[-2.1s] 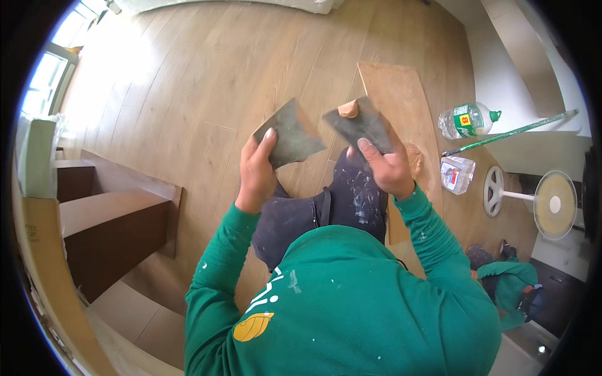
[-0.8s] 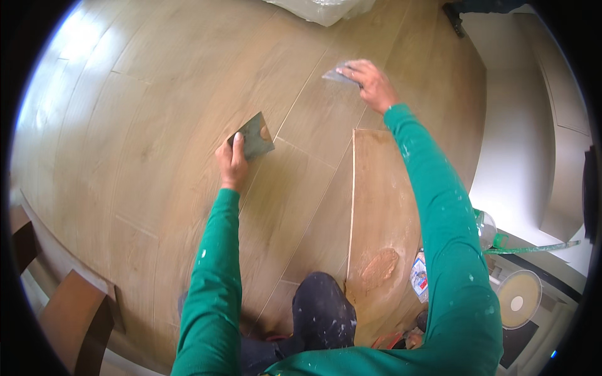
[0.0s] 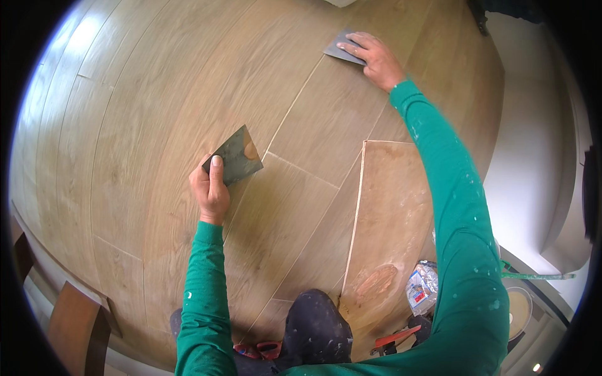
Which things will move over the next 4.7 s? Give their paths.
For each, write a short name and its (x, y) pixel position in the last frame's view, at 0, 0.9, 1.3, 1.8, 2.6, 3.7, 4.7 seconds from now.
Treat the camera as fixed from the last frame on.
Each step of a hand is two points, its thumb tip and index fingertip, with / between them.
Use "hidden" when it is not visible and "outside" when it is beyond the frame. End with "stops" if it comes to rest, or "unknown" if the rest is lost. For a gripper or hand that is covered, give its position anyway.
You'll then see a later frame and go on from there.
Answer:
metal putty scraper blade: (236, 157) (234, 155) (234, 155) (232, 157) (229, 138) (229, 141) (234, 190)
metal putty scraper blade: (345, 49) (331, 67) (348, 33) (310, 73) (279, 155) (340, 35) (330, 62)
left hand: (215, 156)/(218, 174) (211, 154)/(217, 166) (211, 154)/(219, 164) (211, 153)/(218, 165) (216, 145)/(223, 138) (214, 152)/(221, 143) (216, 200)/(226, 187)
right hand: (369, 57)/(341, 44) (356, 80)/(328, 66) (364, 41)/(349, 25) (322, 80)/(312, 69) (307, 152)/(276, 139) (347, 43)/(338, 33) (348, 70)/(328, 55)

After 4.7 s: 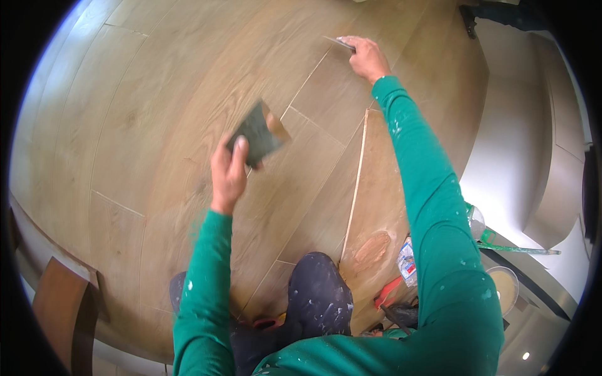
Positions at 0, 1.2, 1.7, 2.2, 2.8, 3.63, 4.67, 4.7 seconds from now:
metal putty scraper blade: (260, 134) (272, 197) (246, 175) (271, 163) (232, 181) (236, 182) (201, 277) (199, 277)
metal putty scraper blade: (342, 43) (346, 25) (323, 115) (343, 149) (324, 79) (312, 97) (317, 58) (313, 68)
left hand: (244, 140)/(250, 134) (261, 199)/(267, 195) (237, 188)/(237, 171) (247, 185)/(254, 169) (221, 169)/(227, 169) (221, 171)/(226, 172) (186, 266)/(192, 267) (186, 267)/(191, 267)
right hand: (356, 51)/(341, 38) (353, 34)/(347, 22) (327, 115)/(318, 111) (364, 147)/(346, 136) (339, 82)/(320, 73) (325, 101)/(308, 92) (325, 64)/(320, 59) (319, 70)/(314, 67)

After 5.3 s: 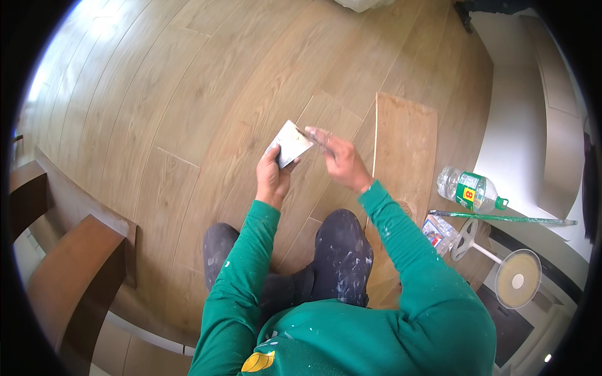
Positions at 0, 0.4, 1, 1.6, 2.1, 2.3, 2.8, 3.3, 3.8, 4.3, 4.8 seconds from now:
metal putty scraper blade: (290, 144) (302, 155) (234, 206) (233, 205) stops
metal putty scraper blade: (313, 139) (337, 168) (311, 97) (314, 103) (309, 125) (303, 136) (287, 154) (284, 165) (324, 91) (291, 131) (321, 85)
left hand: (275, 145)/(283, 140) (288, 175)/(293, 158) (229, 224)/(235, 208) (230, 220)/(238, 205) stops
right hand: (327, 150)/(313, 128) (350, 164)/(338, 158) (326, 97)/(312, 92) (327, 106)/(313, 101) (316, 129)/(303, 122) (313, 140)/(301, 133) (300, 160)/(287, 153) (294, 173)/(284, 164) (329, 100)/(326, 88) (298, 136)/(296, 129) (326, 89)/(325, 85)

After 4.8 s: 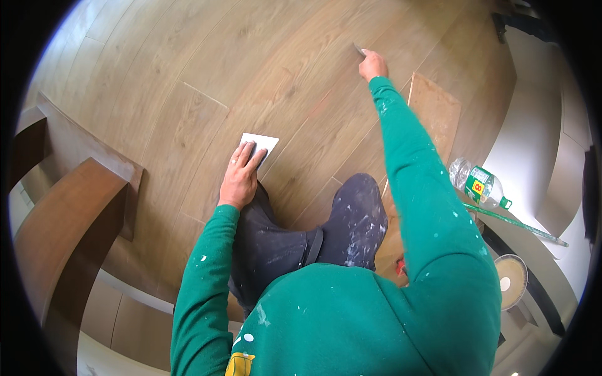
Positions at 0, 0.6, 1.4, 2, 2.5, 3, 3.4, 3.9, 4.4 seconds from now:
metal putty scraper blade: (257, 148) (255, 146) (350, 236) (311, 192) (242, 190) (265, 165) (239, 145) (231, 151) (231, 151)
metal putty scraper blade: (359, 51) (288, 133) (362, 227) (337, 186) (286, 63) (282, 169) (369, 138) (390, 84) (382, 93)
left hand: (253, 167)/(264, 150) (252, 163)/(261, 148) (337, 244)/(355, 232) (294, 190)/(299, 181) (224, 193)/(230, 183) (242, 186)/(256, 172) (229, 142)/(231, 137) (230, 132)/(229, 142) (229, 133)/(227, 143)
right hand: (364, 55)/(363, 52) (294, 138)/(295, 131) (361, 238)/(357, 225) (345, 208)/(346, 186) (289, 68)/(291, 64) (294, 163)/(282, 158) (376, 139)/(368, 129) (395, 94)/(393, 85) (387, 101)/(387, 91)

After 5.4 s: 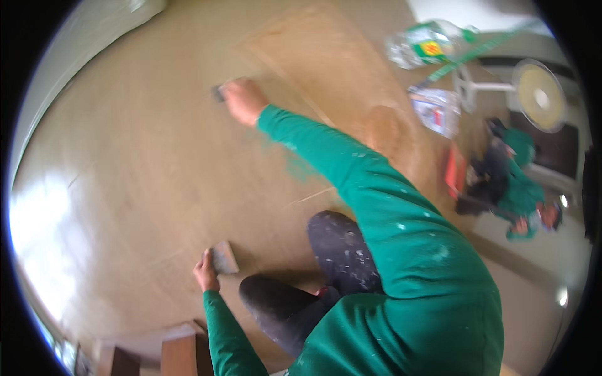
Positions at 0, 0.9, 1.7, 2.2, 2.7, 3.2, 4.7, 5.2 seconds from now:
metal putty scraper blade: (222, 258) (227, 250) (229, 248) (229, 247) (225, 244) (298, 249) (172, 375) (351, 328)
metal putty scraper blade: (219, 93) (232, 89) (236, 71) (255, 62) (286, 184) (325, 237) (397, 328) (380, 317)
left hand: (207, 250)/(213, 251) (212, 241)/(218, 246) (216, 237)/(221, 241) (215, 237)/(221, 240) (212, 238)/(216, 238) (295, 254)/(287, 237) outside/(168, 375) (335, 341)/(333, 332)
right hand: (229, 95)/(228, 94) (243, 93)/(239, 87) (244, 75)/(235, 69) (265, 62)/(255, 55) (291, 191)/(282, 185) (354, 242)/(330, 246) (397, 330)/(390, 328) (391, 308)/(388, 321)

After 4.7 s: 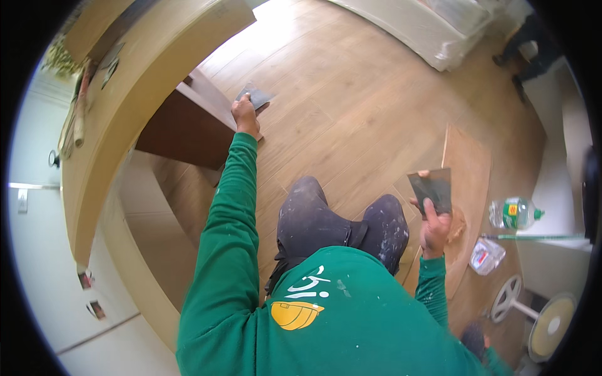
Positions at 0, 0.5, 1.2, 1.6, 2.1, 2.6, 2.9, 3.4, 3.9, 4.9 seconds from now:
metal putty scraper blade: (254, 99) (401, 185) (379, 193) (370, 183) (387, 159) (429, 196) (406, 222) (369, 175) (347, 158) (323, 185)
metal putty scraper blade: (432, 192) (421, 191) (441, 247) (434, 238) (457, 235) (447, 207) (421, 235) (401, 187) (376, 159) (388, 149)
left hand: (249, 94)/(253, 95) (393, 173)/(398, 169) (377, 184)/(380, 182) (374, 177)/(375, 175) (380, 153)/(386, 149) (420, 196)/(428, 183) (379, 226)/(399, 224) (358, 169)/(364, 166) (340, 151)/(345, 150) (317, 181)/(321, 179)
right hand: (428, 198)/(432, 181) (419, 213)/(427, 191) (442, 256)/(444, 246) (440, 254)/(440, 245) (453, 236)/(455, 229) (452, 223)/(454, 205) (434, 236)/(420, 224) (408, 201)/(394, 180) (391, 170)/(373, 166) (394, 154)/(386, 150)

